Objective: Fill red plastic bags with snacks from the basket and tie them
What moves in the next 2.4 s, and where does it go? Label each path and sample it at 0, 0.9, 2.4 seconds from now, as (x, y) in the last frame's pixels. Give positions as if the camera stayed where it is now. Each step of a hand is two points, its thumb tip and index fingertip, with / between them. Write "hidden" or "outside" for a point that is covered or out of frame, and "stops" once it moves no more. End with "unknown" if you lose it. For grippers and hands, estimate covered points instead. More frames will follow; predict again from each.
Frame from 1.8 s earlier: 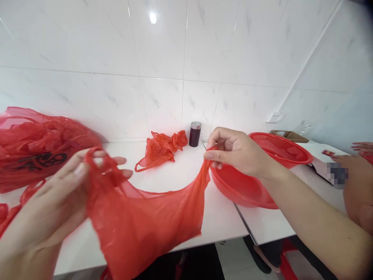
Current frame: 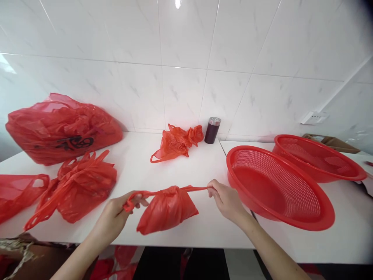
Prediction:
red plastic bag: (168, 210) (172, 200) (171, 207)
left hand: (144, 198)/(149, 206) (158, 193)/(163, 190) (161, 188)/(163, 199)
right hand: (209, 191)/(207, 197) (180, 190)/(182, 190) (181, 196)/(186, 201)

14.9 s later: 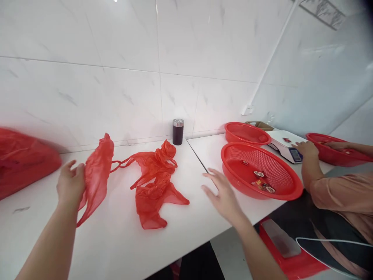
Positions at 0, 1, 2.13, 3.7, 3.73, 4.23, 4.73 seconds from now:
red plastic bag: (155, 199) (155, 206) (162, 208) (186, 203) (186, 199) (192, 199) (186, 204)
red plastic bag: (97, 175) (110, 167) stops
handful of colorful snack packets: (262, 183) (262, 183) (262, 183) (219, 178) (219, 176) (212, 162) (202, 179)
left hand: (84, 162)/(73, 159) (124, 224)/(129, 221) (132, 226)/(141, 201) (152, 194)/(143, 180) (153, 193)/(143, 180) (169, 205)/(156, 187) unknown
right hand: (207, 186)/(205, 175) (176, 194)/(172, 196) (191, 196)/(183, 191) (225, 188)/(217, 178) (224, 186)/(218, 178) (210, 171)/(205, 165) (216, 164)/(213, 157)

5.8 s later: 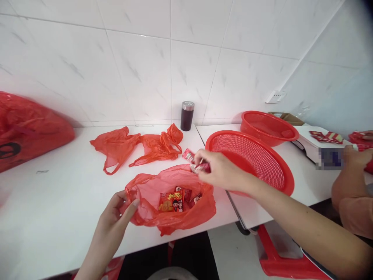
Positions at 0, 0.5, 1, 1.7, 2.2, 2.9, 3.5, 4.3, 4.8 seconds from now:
red plastic bag: (172, 201) (154, 207) (140, 176) (122, 215) (120, 197) (149, 197) (140, 208) (143, 191) (146, 192)
left hand: (140, 198)/(136, 197) (86, 188)/(87, 191) (39, 143)/(56, 148) (154, 156)/(158, 160) (135, 141)/(137, 159) (128, 166)/(142, 162) (101, 207)/(109, 214) (131, 176)/(134, 176) (128, 181)/(132, 183)
right hand: (199, 171)/(197, 167) (202, 196)/(212, 194) (212, 148)/(195, 146) (68, 122)/(36, 84) (145, 147)/(144, 143) (146, 156)/(135, 154) (181, 175)/(178, 183) (155, 176)/(155, 176) (166, 181)/(157, 176)

